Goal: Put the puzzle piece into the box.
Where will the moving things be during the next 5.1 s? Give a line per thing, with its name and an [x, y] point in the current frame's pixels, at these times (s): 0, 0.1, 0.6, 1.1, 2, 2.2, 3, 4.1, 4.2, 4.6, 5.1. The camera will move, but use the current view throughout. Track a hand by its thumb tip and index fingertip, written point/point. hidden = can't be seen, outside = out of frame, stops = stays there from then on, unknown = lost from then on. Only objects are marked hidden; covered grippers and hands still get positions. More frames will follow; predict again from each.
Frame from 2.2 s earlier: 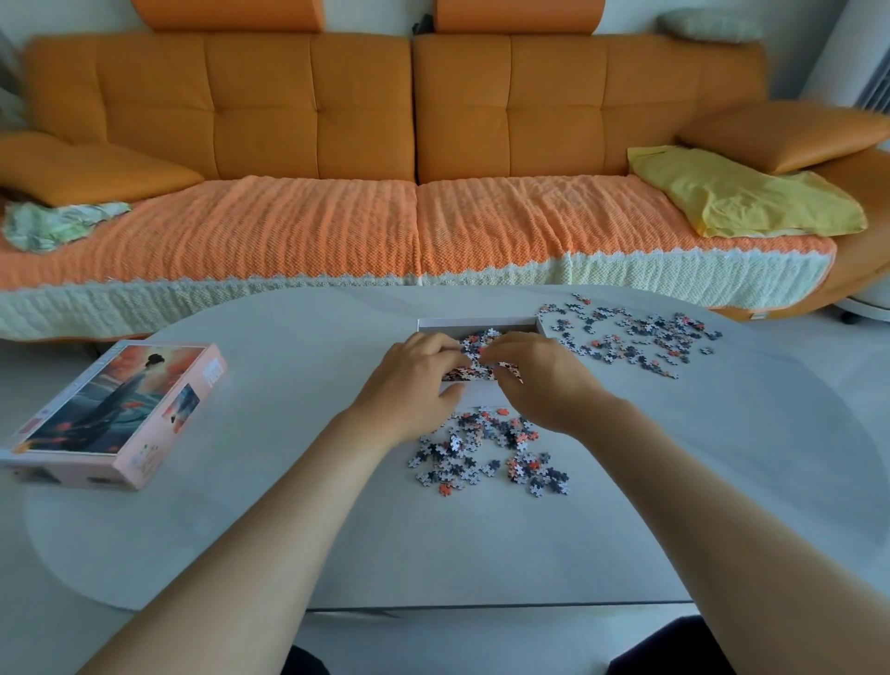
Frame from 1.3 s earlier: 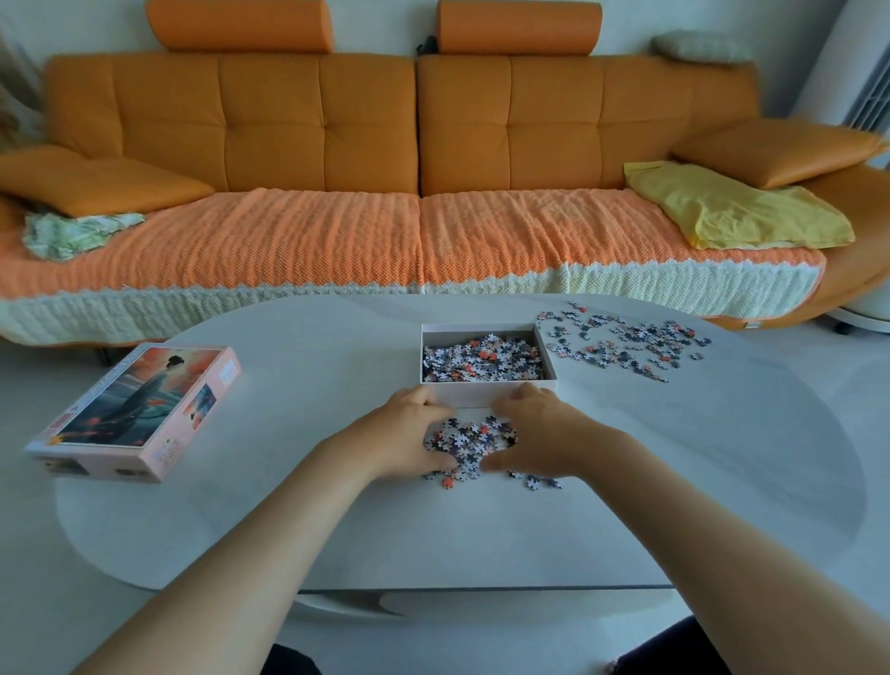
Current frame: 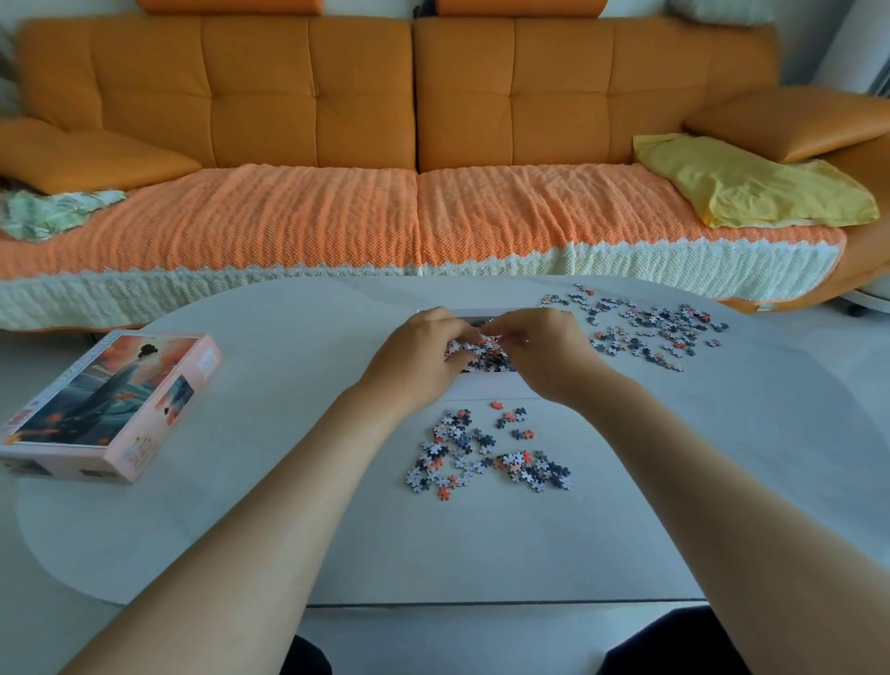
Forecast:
bunch of jigsaw puzzle pieces: [477, 344] [473, 453] [457, 444] [485, 442] [464, 432] [464, 415] [471, 439] [473, 432] [472, 436] [473, 438] [481, 443]
left hand: [469, 350]/[477, 338] [466, 362]/[472, 360] [437, 467]/[443, 428] [478, 458]/[479, 410] [457, 439]/[466, 422] [464, 422]/[465, 409] [477, 380]/[482, 352] [453, 460]/[450, 438] [457, 448]/[451, 422] [466, 453]/[476, 397] [468, 453]/[471, 390]
right hand: [516, 337]/[484, 331] [512, 344]/[483, 344] [469, 453]/[435, 418] [520, 476]/[506, 421] [472, 434]/[464, 424] [478, 416]/[466, 415] [500, 373]/[473, 356] [480, 440]/[461, 413] [487, 429]/[463, 410] [507, 408]/[464, 407] [506, 437]/[493, 402]

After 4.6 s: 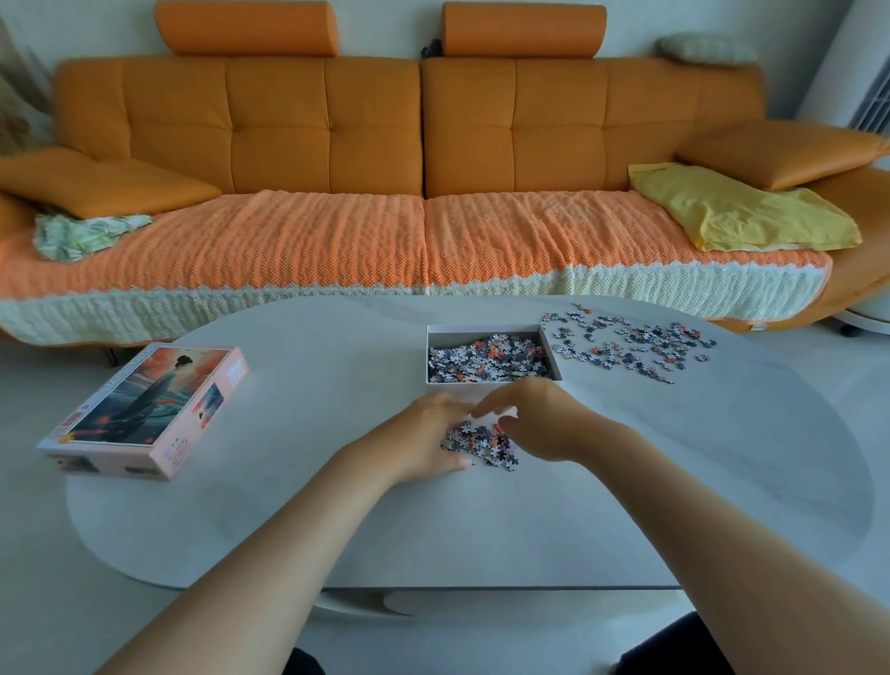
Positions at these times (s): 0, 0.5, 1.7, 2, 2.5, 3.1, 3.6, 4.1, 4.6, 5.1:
bunch of jigsaw puzzle pieces: [480, 443] [487, 447] [479, 385] [480, 348] [482, 445] [483, 444] [473, 440] [477, 416] [487, 356] [482, 444]
left hand: [473, 456]/[482, 405] [476, 455]/[478, 398] [482, 394]/[474, 389] [477, 355]/[474, 339] [476, 411]/[475, 396] [473, 452]/[474, 418] [469, 453]/[470, 436] [473, 428]/[469, 419] [476, 372]/[483, 362] [475, 439]/[485, 435]
right hand: [511, 415]/[472, 414] [510, 441]/[498, 410] [488, 399]/[486, 397] [493, 351]/[485, 346] [492, 414]/[476, 403] [489, 454]/[484, 429] [475, 451]/[477, 435] [482, 427]/[478, 428] [517, 354]/[495, 356] [485, 450]/[485, 445]

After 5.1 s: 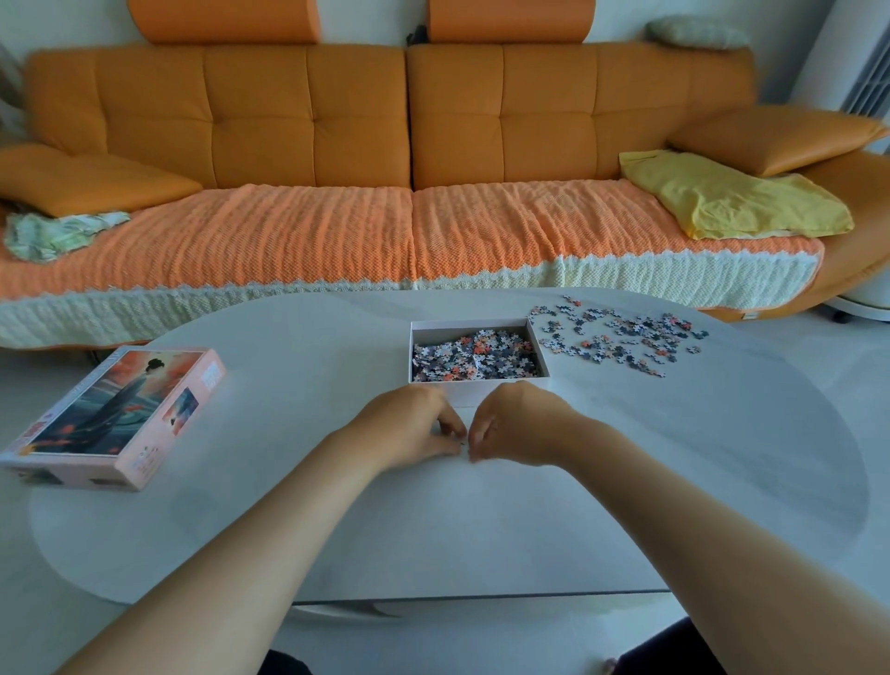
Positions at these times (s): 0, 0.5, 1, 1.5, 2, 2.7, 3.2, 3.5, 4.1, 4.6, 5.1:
bunch of jigsaw puzzle pieces: [466, 445] [464, 378] hidden hidden hidden hidden hidden hidden hidden hidden hidden
bunch of jigsaw puzzle pieces: [620, 335] [620, 335] [620, 335] [620, 335] [620, 335] [615, 336] [614, 373] [600, 424] [547, 458] stops
left hand: [459, 440]/[470, 435] [452, 381]/[459, 372] [482, 377]/[474, 342] [528, 340]/[517, 307] [585, 338]/[541, 308] [605, 306]/[586, 281] [612, 353]/[603, 328] [595, 397]/[589, 363] [483, 381]/[495, 358] [489, 380]/[481, 337] [571, 482]/[546, 393]
right hand: [469, 452]/[469, 446] [480, 403]/[473, 400] [503, 363]/[506, 358] [542, 367]/[545, 343] [647, 341]/[666, 314] [615, 319]/[620, 293] [618, 353]/[609, 331] [603, 391]/[593, 368] [533, 386]/[518, 345] [511, 387]/[505, 342] [549, 427]/[556, 389]

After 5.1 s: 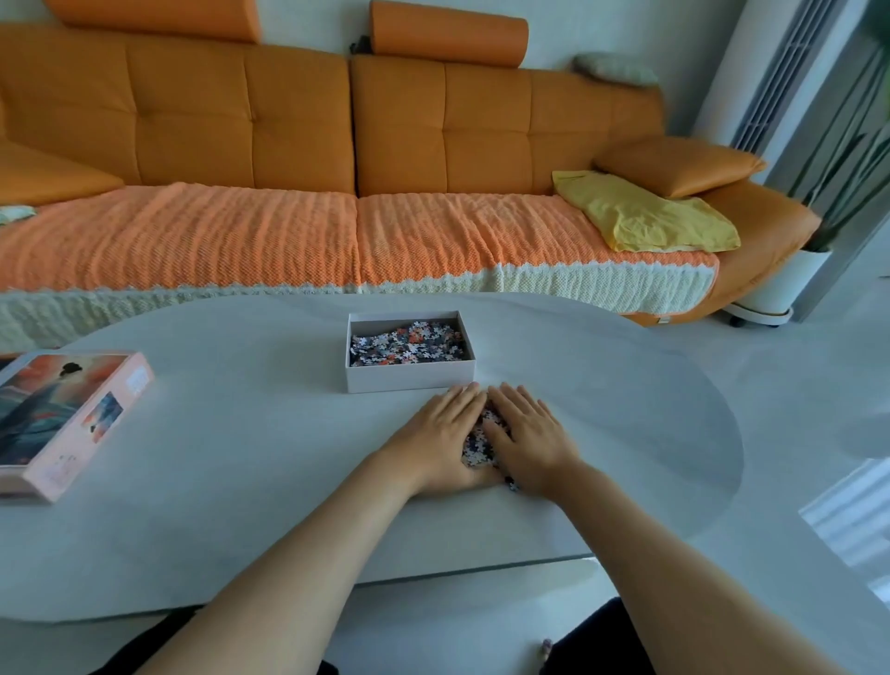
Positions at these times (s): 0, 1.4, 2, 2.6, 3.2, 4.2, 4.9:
bunch of jigsaw puzzle pieces: [483, 440] [394, 437] [405, 442] [401, 426] [399, 356] [407, 447] [402, 434]
left hand: [504, 466]/[482, 387] [395, 452]/[383, 384] [370, 388]/[371, 351] [394, 426]/[401, 408] [393, 359]/[395, 353] [399, 388]/[397, 343] [401, 432]/[407, 402]
right hand: [485, 418]/[491, 383] [413, 402]/[401, 380] [430, 380]/[403, 359] [404, 426]/[407, 418] [414, 361]/[408, 359] [403, 375]/[402, 347] [397, 452]/[403, 408]

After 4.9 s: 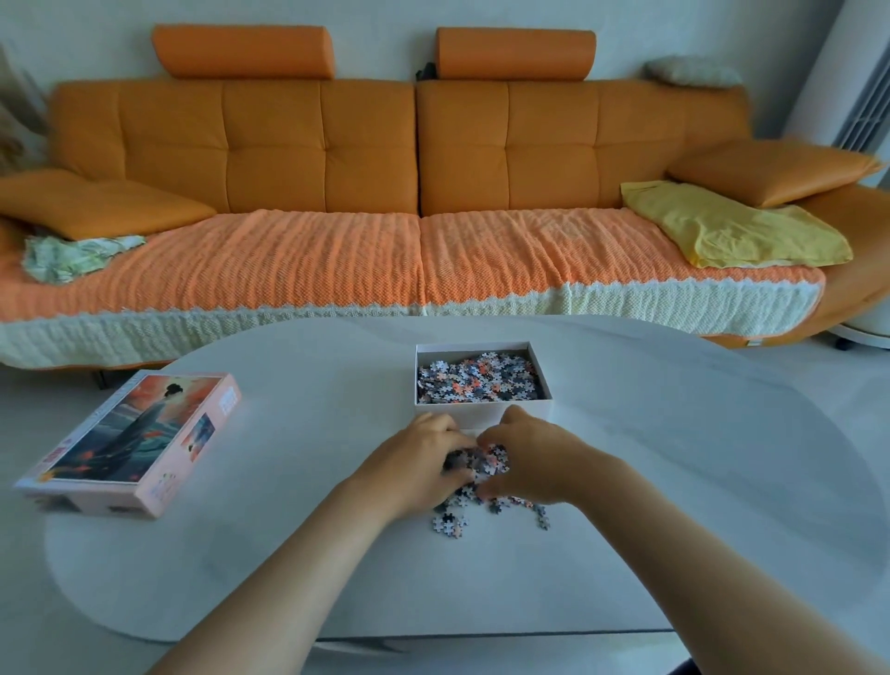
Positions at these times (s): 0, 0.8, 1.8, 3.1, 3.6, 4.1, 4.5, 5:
bunch of jigsaw puzzle pieces: [477, 469] [469, 461] [479, 478] [475, 468] [469, 453] [469, 372] [474, 479] [474, 479]
left hand: [477, 468]/[482, 435] [460, 463]/[466, 449] [460, 405]/[469, 374] [455, 488]/[463, 422] [464, 466]/[465, 450] [463, 379]/[466, 373] [440, 370]/[444, 346] [439, 379]/[435, 347]
right hand: [474, 490]/[477, 441] [485, 459]/[475, 447] [497, 389]/[480, 388] [490, 494]/[493, 430] [473, 463]/[468, 448] [478, 380]/[472, 372] [487, 364]/[474, 365] [453, 385]/[446, 365]

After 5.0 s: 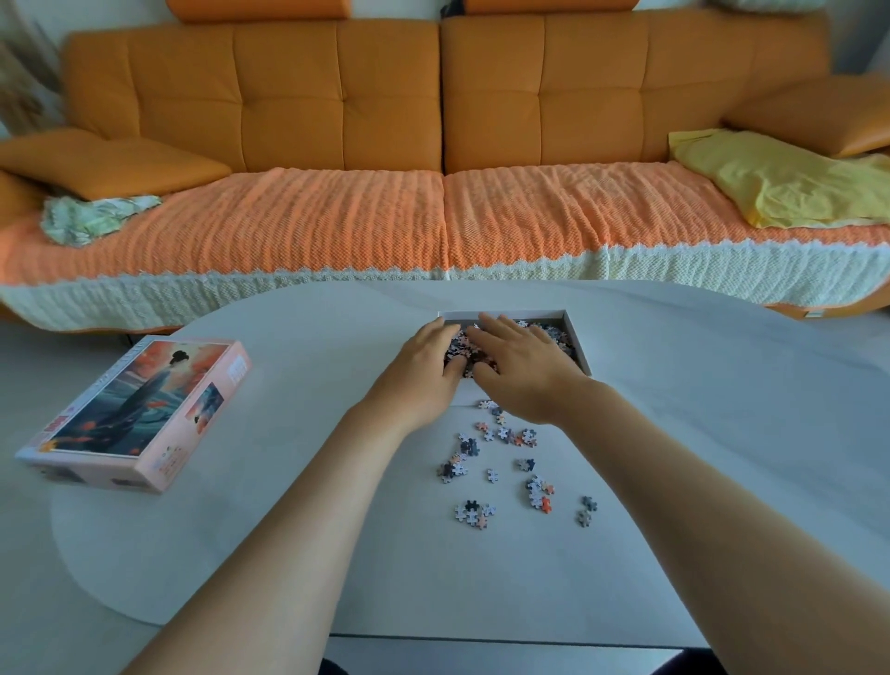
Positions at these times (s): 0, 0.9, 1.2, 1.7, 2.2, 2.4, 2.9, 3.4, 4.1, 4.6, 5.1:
bunch of jigsaw puzzle pieces: [499, 463] [499, 463] [487, 465] [507, 462] [504, 460] [515, 462] [508, 464] [505, 457] [498, 442] [497, 426] [503, 345]
left hand: [463, 350]/[459, 314] [471, 391]/[473, 351] [484, 492]/[473, 422] [499, 464]/[500, 413] [473, 495]/[479, 435] [487, 473]/[495, 436] [464, 479]/[468, 465] [480, 459]/[502, 417] [497, 464]/[491, 427] [496, 441]/[494, 420] [491, 359]/[494, 330]
right hand: [478, 358]/[471, 335] [522, 382]/[492, 381] [513, 437]/[469, 408] [551, 435]/[510, 402] [578, 516]/[556, 442] [563, 491]/[552, 451] [564, 499]/[562, 490] [530, 510]/[517, 417] [509, 468]/[504, 437] [509, 445]/[507, 434] [525, 355]/[510, 333]

